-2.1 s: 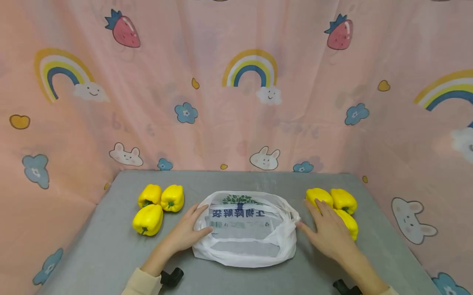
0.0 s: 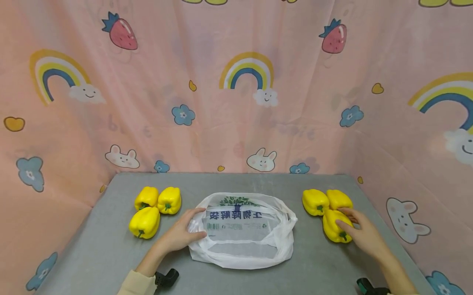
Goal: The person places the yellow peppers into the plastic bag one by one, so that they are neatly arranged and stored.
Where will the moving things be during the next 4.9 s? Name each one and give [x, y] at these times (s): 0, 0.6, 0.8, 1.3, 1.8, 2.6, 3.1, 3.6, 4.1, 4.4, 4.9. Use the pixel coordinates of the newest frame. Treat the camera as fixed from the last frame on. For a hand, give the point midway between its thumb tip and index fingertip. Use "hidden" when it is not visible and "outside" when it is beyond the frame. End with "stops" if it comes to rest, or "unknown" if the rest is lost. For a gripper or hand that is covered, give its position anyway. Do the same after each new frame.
yellow bell pepper: [338, 226] [338, 227] [337, 227] [334, 226] [323, 219] [298, 208] [280, 204] [264, 204] [248, 205] [242, 205] [232, 205]
right hand: [342, 213] [340, 217] [341, 218] [337, 215] [326, 209] [302, 198] [284, 197] [267, 196] [252, 196] [245, 197] [235, 197]

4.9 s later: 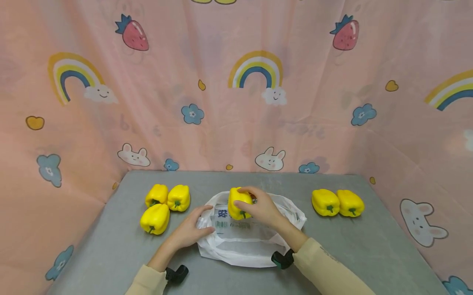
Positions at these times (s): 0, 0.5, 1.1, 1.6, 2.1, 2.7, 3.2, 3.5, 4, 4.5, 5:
yellow bell pepper: [240, 203] [234, 207] [230, 207] stops
right hand: [243, 196] [235, 199] [232, 199] [231, 199] [237, 199] [245, 196] [259, 191] [270, 187] [288, 182] [307, 178] [326, 178]

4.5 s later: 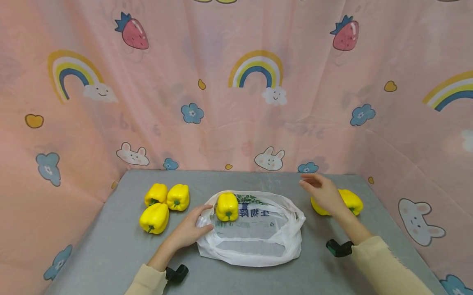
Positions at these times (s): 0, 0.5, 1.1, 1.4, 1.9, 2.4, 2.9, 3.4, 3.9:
right hand: [307, 178] [325, 178] [345, 178] [352, 180] [356, 188] [352, 193] [352, 195] [357, 194] [361, 188]

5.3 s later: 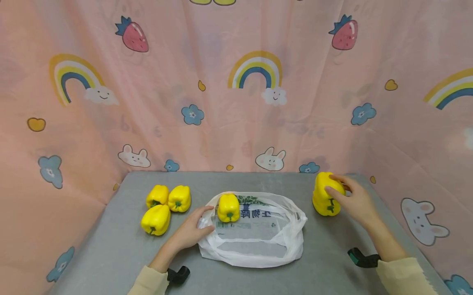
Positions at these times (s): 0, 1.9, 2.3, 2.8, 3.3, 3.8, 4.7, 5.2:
yellow bell pepper: [330, 187] [280, 192] [273, 195] [263, 201] [256, 205] [251, 206] stops
right hand: [335, 181] [284, 186] [276, 189] [266, 193] [258, 196] [254, 197] [255, 198] [261, 195]

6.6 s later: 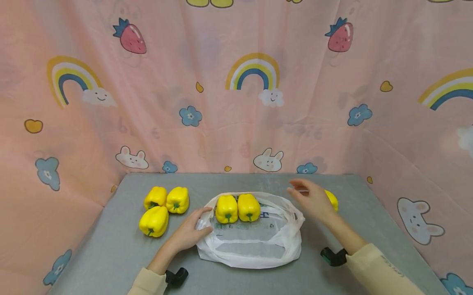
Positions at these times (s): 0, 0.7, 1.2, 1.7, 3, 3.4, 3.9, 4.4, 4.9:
yellow bell pepper: [330, 201] [330, 201] [330, 201] [330, 201] [322, 203] [318, 203] [312, 201] [308, 197] [303, 194]
right hand: [295, 185] [313, 184] [327, 184] [330, 189] [326, 194] [323, 194] [317, 193] [315, 189] [311, 186]

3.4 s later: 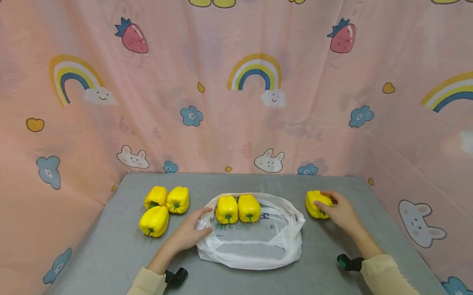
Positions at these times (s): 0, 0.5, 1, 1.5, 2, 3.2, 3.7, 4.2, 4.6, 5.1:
yellow bell pepper: [319, 204] [313, 202] [309, 198] [304, 195] [296, 196] [274, 205] [271, 208] stops
right hand: [323, 196] [318, 194] [316, 190] [312, 187] [303, 188] [279, 199] [276, 202] [278, 201] [285, 199] [294, 206]

